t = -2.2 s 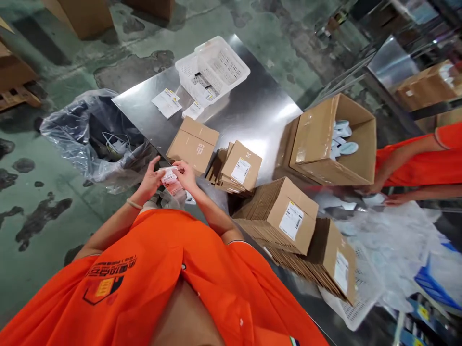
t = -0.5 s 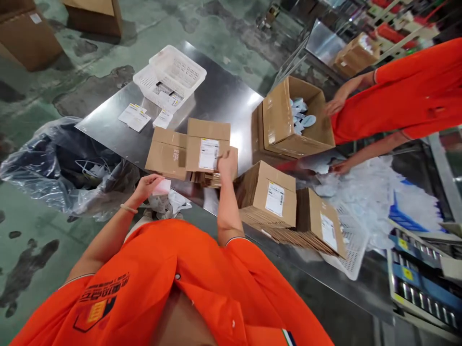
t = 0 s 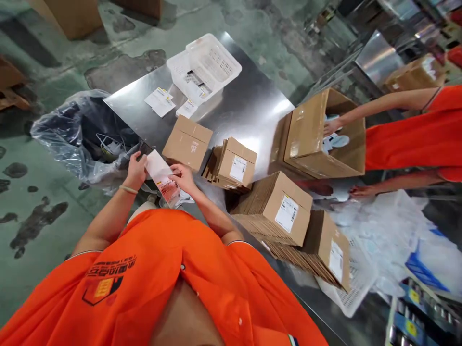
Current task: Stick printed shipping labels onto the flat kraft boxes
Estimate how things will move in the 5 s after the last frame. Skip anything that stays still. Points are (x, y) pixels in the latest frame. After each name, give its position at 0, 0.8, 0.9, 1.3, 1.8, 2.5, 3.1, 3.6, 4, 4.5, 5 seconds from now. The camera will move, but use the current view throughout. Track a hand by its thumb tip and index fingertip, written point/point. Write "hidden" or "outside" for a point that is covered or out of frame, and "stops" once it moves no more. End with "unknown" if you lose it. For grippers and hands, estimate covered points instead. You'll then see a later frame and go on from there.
strip of label backing paper: (162, 177) (173, 178) (173, 177) (172, 180) (162, 186) (172, 176) (166, 182) (171, 176) (175, 175) (163, 175) (175, 173)
flat kraft box: (188, 144) (188, 144) (188, 144) (188, 144) (188, 144) (230, 147) (239, 160) stops
flat kraft box: hidden hidden hidden hidden hidden (188, 144) (188, 144) (188, 144) (188, 144) (188, 144) (223, 143)
white printed shipping label: hidden (174, 169) (173, 166) (178, 165) (185, 150) (228, 157) (238, 168) (238, 168) (238, 168) (238, 168) hidden
white printed shipping label: hidden hidden hidden hidden hidden hidden (164, 172) (171, 167) (185, 153) (184, 149) (219, 152)
left hand: (150, 151)/(147, 150) (177, 172)/(176, 164) (177, 171)/(177, 163) (179, 177)/(177, 171) (163, 176)/(162, 183) (177, 169)/(177, 167) (153, 154)/(151, 155) (177, 173)/(173, 167) (181, 180)/(177, 179) (166, 167)/(166, 165) (177, 166)/(177, 163)
right hand: (166, 177)/(168, 174) (179, 164)/(180, 160) (177, 164)/(178, 160) (187, 155)/(185, 156) (187, 143)/(197, 132) (246, 159)/(247, 156) (167, 172)/(170, 166) (177, 171)/(172, 173) (195, 142)/(194, 142) (184, 149)/(191, 141) (237, 154)/(240, 150)

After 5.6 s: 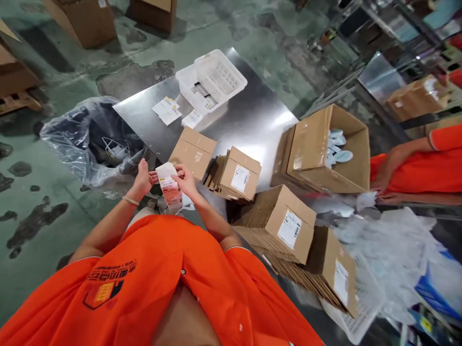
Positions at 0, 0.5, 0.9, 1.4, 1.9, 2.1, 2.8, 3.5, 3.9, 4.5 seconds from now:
flat kraft box: (193, 153) (193, 153) (193, 153) (193, 153) (193, 152) (200, 153) (241, 171) stops
white printed shipping label: (167, 178) (169, 180) (178, 176) (189, 158) (192, 158) (198, 161) (240, 175) stops
white printed shipping label: hidden hidden hidden hidden hidden hidden hidden (174, 176) (190, 160) (191, 158)
right hand: (171, 176)/(172, 171) (169, 179)/(170, 176) (187, 168)/(185, 170) (193, 152)/(200, 143) (205, 160)/(210, 157) (217, 160)/(220, 155) (170, 186)/(175, 187) (180, 175)/(177, 177) (201, 150)/(201, 148) (205, 161)/(211, 158)

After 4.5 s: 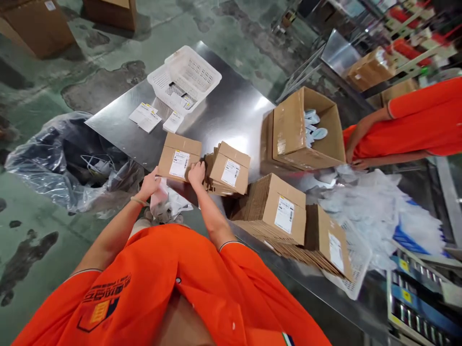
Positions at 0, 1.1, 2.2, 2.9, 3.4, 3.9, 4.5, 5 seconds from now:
strip of label backing paper: (159, 197) (164, 202) (164, 205) (165, 187) (161, 191) (162, 200) (173, 192) (162, 196)
flat kraft box: (180, 158) (234, 166) (234, 166) (234, 166) hidden hidden hidden hidden
flat kraft box: hidden (179, 159) (179, 159) (198, 148) (238, 166) stops
white printed shipping label: (179, 163) (234, 171) (234, 171) (234, 171) hidden hidden hidden hidden
white printed shipping label: hidden (159, 190) (177, 164) (196, 156) (238, 170) stops
white printed shipping label: hidden hidden hidden hidden hidden (159, 191) (179, 166) (177, 165)
right hand: (194, 165)/(199, 160) (161, 188)/(163, 186) (176, 160)/(180, 149) (216, 158)/(218, 154) (166, 199)/(167, 197) (161, 189)/(160, 186) (186, 157)/(186, 158) (180, 165)/(183, 155)

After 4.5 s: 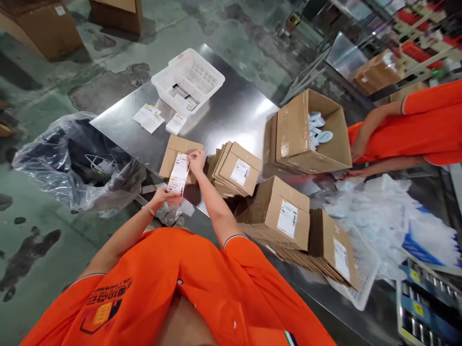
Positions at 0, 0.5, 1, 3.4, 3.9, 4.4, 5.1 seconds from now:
strip of label backing paper: (174, 192) (163, 196) (166, 191) (163, 191) (168, 188) (166, 197) (176, 189)
flat kraft box: (181, 159) (181, 159) (203, 151) (243, 167) hidden hidden hidden
flat kraft box: hidden hidden (170, 157) (183, 155) (242, 166) stops
white printed shipping label: (180, 166) (179, 166) (198, 157) (244, 172) hidden hidden hidden
white printed shipping label: hidden hidden hidden (180, 164) (240, 170) stops
white printed shipping label: hidden hidden hidden hidden hidden (162, 188) (182, 167)
left hand: (181, 196)/(177, 193) (162, 186)/(162, 189) (168, 178)/(168, 174) (167, 179)/(168, 176) (166, 180)/(162, 165) (168, 193)/(165, 183) (182, 194)/(178, 194)
right hand: (188, 158)/(188, 159) (182, 165)/(185, 156) (218, 161)/(222, 156) (198, 162)/(201, 159) (182, 187)/(184, 181) (165, 185)/(164, 183) (189, 156)/(189, 155)

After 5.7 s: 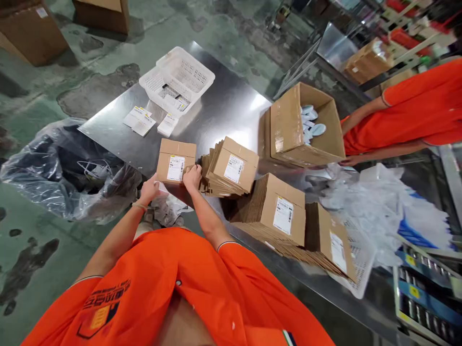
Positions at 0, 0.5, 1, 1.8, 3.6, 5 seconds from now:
strip of label backing paper: (160, 195) (161, 191) (158, 203) (172, 193) (154, 201) (159, 200)
flat kraft box: (176, 161) (238, 161) (237, 164) (237, 164) hidden hidden
white printed shipping label: (175, 168) (236, 166) (237, 169) (237, 169) hidden hidden
white printed shipping label: hidden hidden (154, 194) (176, 170) (231, 164) (231, 164)
white printed shipping label: hidden hidden hidden hidden (151, 190) (176, 167)
left hand: (160, 183)/(160, 177) (166, 194)/(162, 183) (146, 183)/(146, 179) (177, 196)/(173, 195) (141, 177)/(138, 169) (160, 191)/(160, 192)
right hand: (189, 168)/(191, 166) (243, 167)/(248, 163) (159, 188)/(159, 186) (183, 158)/(182, 159) (152, 186)/(151, 182) (180, 167)/(184, 158)

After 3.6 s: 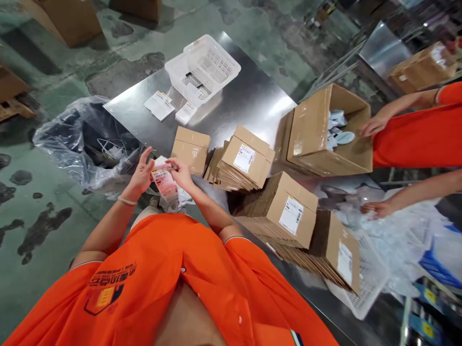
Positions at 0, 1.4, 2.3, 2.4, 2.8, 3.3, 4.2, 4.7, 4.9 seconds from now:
strip of label backing paper: (165, 182) (168, 184) (176, 173) (168, 173) (170, 178) (181, 176) (183, 179) (149, 174) (136, 173)
white printed shipping label: (162, 171) (189, 156) (251, 160) stops
white printed shipping label: hidden hidden hidden hidden (169, 172) (186, 167) (189, 159) stops
left hand: (157, 156)/(154, 149) (170, 175)/(170, 176) (176, 170)/(173, 155) (167, 157)/(161, 150) (176, 179)/(173, 170) (186, 186)/(182, 183) (188, 175)/(183, 178) unknown
right hand: (165, 167)/(164, 163) (193, 155)/(198, 148) (189, 170)/(191, 166) unknown

